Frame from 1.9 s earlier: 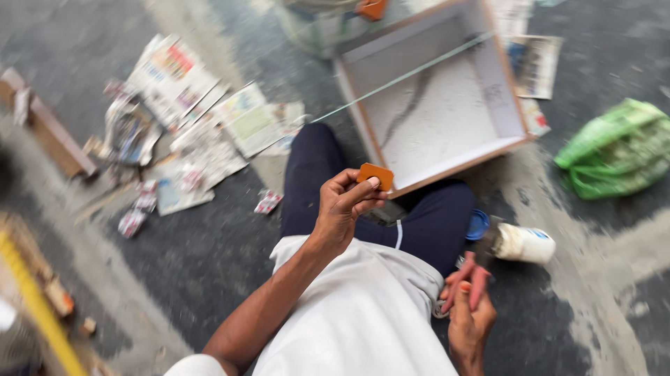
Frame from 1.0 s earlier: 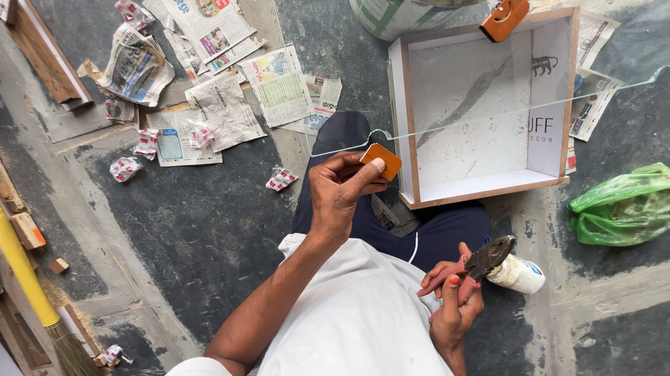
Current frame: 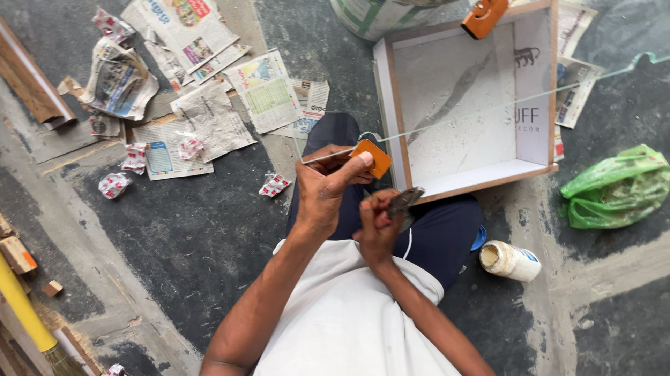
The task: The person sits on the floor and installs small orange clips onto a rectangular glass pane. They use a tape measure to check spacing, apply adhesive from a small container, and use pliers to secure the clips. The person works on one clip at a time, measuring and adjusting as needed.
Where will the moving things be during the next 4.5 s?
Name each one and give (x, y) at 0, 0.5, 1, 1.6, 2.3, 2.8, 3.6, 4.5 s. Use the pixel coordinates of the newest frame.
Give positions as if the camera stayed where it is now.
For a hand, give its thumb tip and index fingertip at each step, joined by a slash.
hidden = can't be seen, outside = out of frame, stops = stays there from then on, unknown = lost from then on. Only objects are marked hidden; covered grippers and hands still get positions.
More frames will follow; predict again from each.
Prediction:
red-handled pliers: (396, 209) (375, 189) (371, 183) (369, 185) (389, 186) (397, 183) (377, 176) (377, 191)
right hand: (365, 201)/(376, 205) (351, 181)/(352, 185) (349, 182)/(350, 182) (349, 183)/(354, 186) (394, 178)/(396, 166) (390, 178)/(395, 167) (355, 172)/(361, 180) (361, 182)/(373, 181)

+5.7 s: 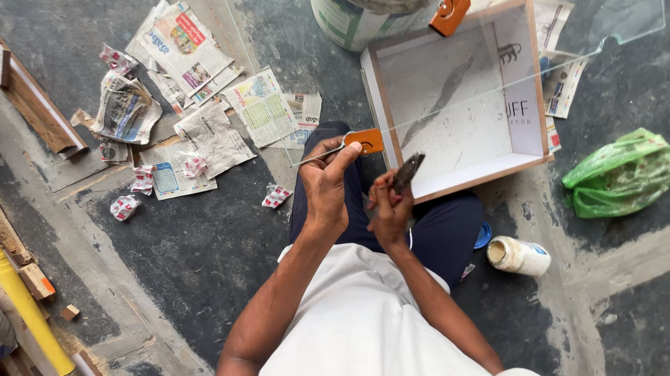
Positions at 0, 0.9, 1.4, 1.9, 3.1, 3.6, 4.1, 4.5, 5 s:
orange glass clip: (364, 141) (357, 137) (357, 137) (355, 138) (352, 133) stops
red-handled pliers: (403, 178) (368, 170) (379, 157) (380, 151) (375, 156) (375, 155) (356, 161) (361, 166) (367, 159)
left hand: (353, 148)/(351, 141) (350, 141)/(347, 139) (350, 140)/(348, 138) (345, 143)/(345, 140) stops
right hand: (375, 179)/(375, 186) (352, 175)/(358, 177) (363, 146)/(368, 141) (363, 146)/(368, 145) (361, 152)/(365, 152) (359, 148)/(365, 153) (341, 153)/(344, 147) (346, 157)/(350, 157) (354, 158)/(355, 154)

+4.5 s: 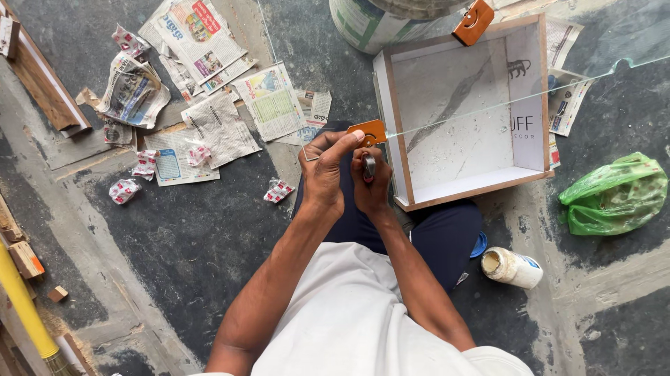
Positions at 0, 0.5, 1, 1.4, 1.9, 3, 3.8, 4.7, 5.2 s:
left hand: (355, 139)/(355, 143) (357, 139)/(356, 141) (321, 182)/(326, 194) (330, 186)/(315, 186) (345, 159)/(341, 142) (341, 163)/(336, 149) (296, 154)/(248, 113) (346, 163)/(344, 152) (347, 167)/(343, 151)
right hand: (355, 158)/(358, 158) (362, 159)/(363, 156) (422, 305)/(430, 309) (491, 277)/(504, 280) (401, 170)/(397, 128) (434, 191)/(409, 150) (394, 215)/(420, 166) (390, 148)/(422, 112) (443, 198)/(450, 189)

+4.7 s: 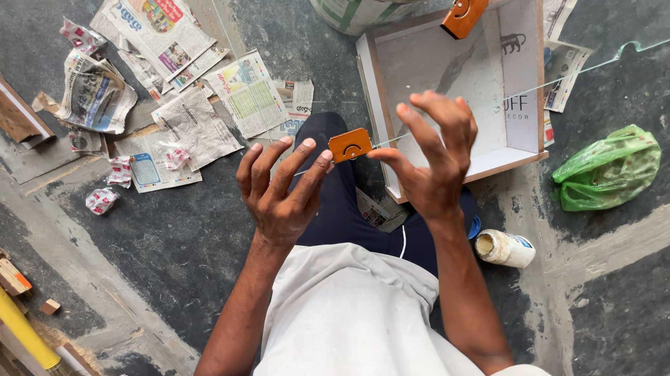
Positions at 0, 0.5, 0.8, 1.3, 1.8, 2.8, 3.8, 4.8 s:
left hand: (330, 167)/(327, 157) (331, 172)/(326, 156) (335, 161)/(328, 151) (340, 162)/(331, 137) (338, 159)/(328, 136) (295, 182)/(320, 135) (295, 179)/(318, 137) (468, 363)/(494, 275)
right hand: (376, 152)/(409, 113) (434, 197)/(442, 187) (367, 207)/(374, 193) (370, 153)/(408, 124) (372, 151)/(410, 125) (356, 213)/(371, 186) (348, 218)/(363, 179) (490, 374)/(465, 261)

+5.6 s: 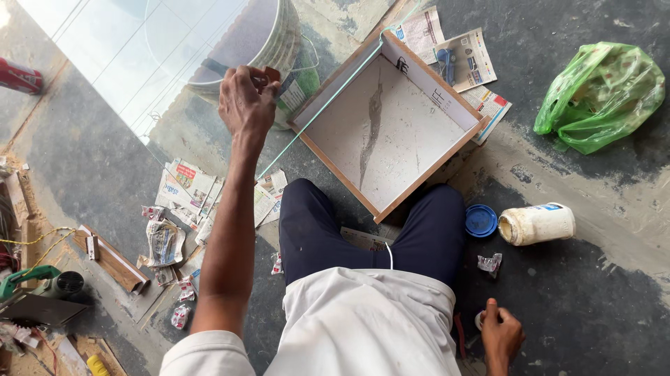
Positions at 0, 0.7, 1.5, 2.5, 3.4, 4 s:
orange glass clip: (265, 78) (381, 187) (401, 43) (385, 30) (384, 27) (384, 24)
left hand: (277, 87)/(262, 82) (379, 194)/(398, 157) (282, 47)/(275, 36) (281, 51)/(275, 38) stops
right hand: (492, 300)/(484, 318) (384, 201)/(390, 178) (413, 55)/(416, 58) (398, 40)/(401, 44) (406, 36)/(402, 44) (402, 31)/(394, 42)

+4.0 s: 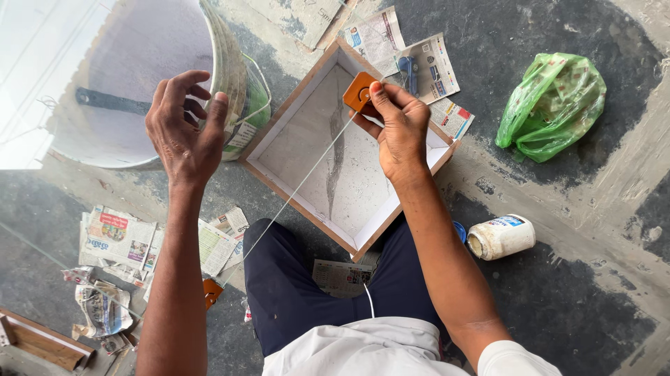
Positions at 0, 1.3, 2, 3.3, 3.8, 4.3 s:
orange glass clip: (362, 94) hidden (351, 84) stops
purple tape measure: hidden hidden (506, 349) (243, 103) (311, 97) (281, 66)
left hand: (218, 101)/(205, 82) (263, 345)/(267, 317) (283, 275)/(279, 240) outside (246, 35)/(263, 50) outside
right hand: (376, 81)/(364, 87) (436, 326)/(455, 313) (541, 352)/(509, 326) unknown

